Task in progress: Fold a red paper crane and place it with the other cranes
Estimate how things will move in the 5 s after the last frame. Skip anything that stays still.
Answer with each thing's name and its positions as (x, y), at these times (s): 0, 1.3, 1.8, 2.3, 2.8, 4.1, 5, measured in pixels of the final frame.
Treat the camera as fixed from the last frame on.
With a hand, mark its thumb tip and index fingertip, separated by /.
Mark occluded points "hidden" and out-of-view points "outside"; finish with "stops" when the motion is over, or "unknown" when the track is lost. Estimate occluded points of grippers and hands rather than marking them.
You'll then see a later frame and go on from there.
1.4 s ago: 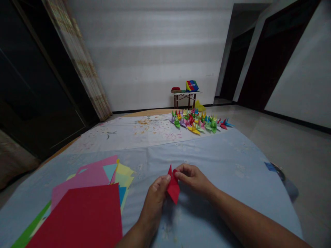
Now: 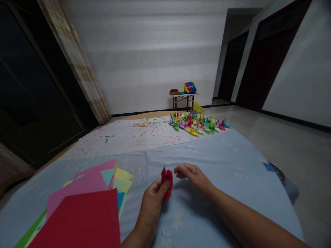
red paper crane: (167, 183) (177, 188) (177, 188) (177, 187) (177, 186) (171, 173) (198, 146)
left hand: (169, 182)/(170, 183) (180, 191)/(181, 199) (180, 191)/(181, 199) (180, 191)/(180, 198) (179, 191)/(180, 199) (171, 181)/(173, 181) (172, 181)/(171, 181)
right hand: (179, 167)/(174, 175) (176, 172)/(184, 181) (176, 172)/(182, 182) (177, 172)/(183, 182) (177, 172)/(184, 181) (174, 174)/(178, 179) (199, 147)/(200, 148)

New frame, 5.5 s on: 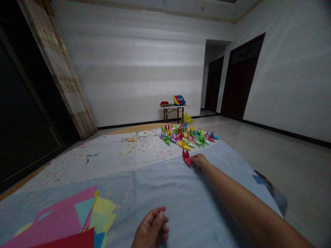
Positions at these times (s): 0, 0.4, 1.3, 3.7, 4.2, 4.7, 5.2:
left hand: (165, 211)/(164, 211) (179, 228)/(177, 225) outside/(176, 246) unknown
right hand: (188, 157)/(188, 157) (196, 163)/(193, 162) (179, 200)/(177, 195) (180, 198)/(177, 196) (181, 200)/(177, 197) (182, 200)/(176, 186) (188, 214)/(182, 218)

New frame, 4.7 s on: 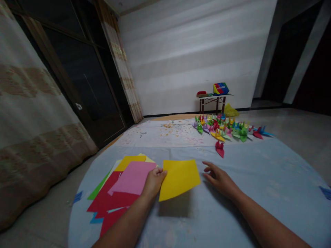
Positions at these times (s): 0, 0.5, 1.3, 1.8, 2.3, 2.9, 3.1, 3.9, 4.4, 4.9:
yellow paper sheet: hidden (192, 186) (196, 177) (198, 181) (199, 182) (198, 181) (198, 182) (198, 182) (198, 182) (195, 180)
right hand: (205, 175)/(202, 164) (210, 186)/(204, 187) (214, 182)/(211, 182) (213, 181)/(213, 185) (214, 182)/(219, 186) (213, 181)/(218, 185) (213, 181)/(218, 186) (213, 181)/(217, 184) (214, 182)/(218, 183) (192, 186)/(194, 179)

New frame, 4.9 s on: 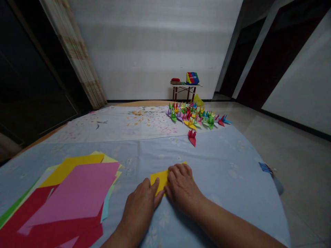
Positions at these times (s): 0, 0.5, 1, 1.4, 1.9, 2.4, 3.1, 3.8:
left hand: (160, 192)/(160, 183) (160, 193)/(159, 182) (167, 198)/(167, 182) (184, 230)/(166, 194) (172, 205)/(164, 196) (174, 207)/(174, 192) (170, 198)/(172, 186) (159, 172)/(149, 160)
right hand: (166, 188)/(167, 178) (193, 178)/(194, 172) (176, 181)/(176, 182) (177, 181)/(177, 181) (186, 175)/(185, 175) (187, 174)/(183, 165) (187, 174)/(187, 172) (186, 172)/(185, 161)

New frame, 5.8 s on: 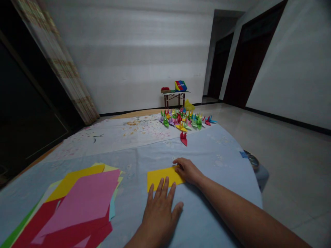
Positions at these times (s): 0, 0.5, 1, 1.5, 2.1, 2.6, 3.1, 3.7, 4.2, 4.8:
yellow paper sheet: (166, 178) (167, 176) (167, 174) (172, 187) (167, 178) stops
left hand: (181, 204)/(176, 185) (163, 194)/(159, 179) (157, 184)/(162, 179) (164, 195)/(170, 191) (163, 187)/(162, 183) (164, 195)/(166, 188) (166, 199)/(165, 185) (163, 189)/(166, 187) (165, 192)/(165, 191) (165, 192)/(166, 189)
right hand: (177, 169)/(173, 164) (177, 167)/(174, 161) (179, 158)/(175, 158) (180, 182)/(175, 183) (177, 178)/(172, 174) (177, 178)/(171, 171) (176, 178)/(170, 171) (177, 179)/(170, 172) (169, 189)/(166, 170) (180, 177)/(178, 161)

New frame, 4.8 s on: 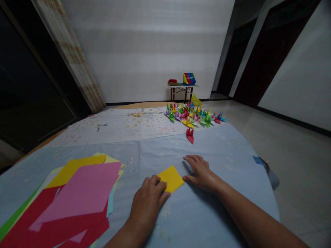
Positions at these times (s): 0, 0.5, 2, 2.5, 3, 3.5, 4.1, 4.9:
left hand: (168, 193)/(169, 189) (165, 190)/(168, 182) (164, 195)/(163, 179) (162, 191)/(160, 170) (175, 198)/(179, 197) (174, 198)/(174, 191) (171, 196)/(176, 193) (174, 203)/(177, 188)
right hand: (185, 178)/(183, 159) (172, 187)/(172, 175) (176, 185)/(175, 179) (177, 183)/(173, 166) (175, 181)/(172, 179) (180, 187)/(175, 188) (186, 179)/(183, 177) (175, 173)/(175, 175)

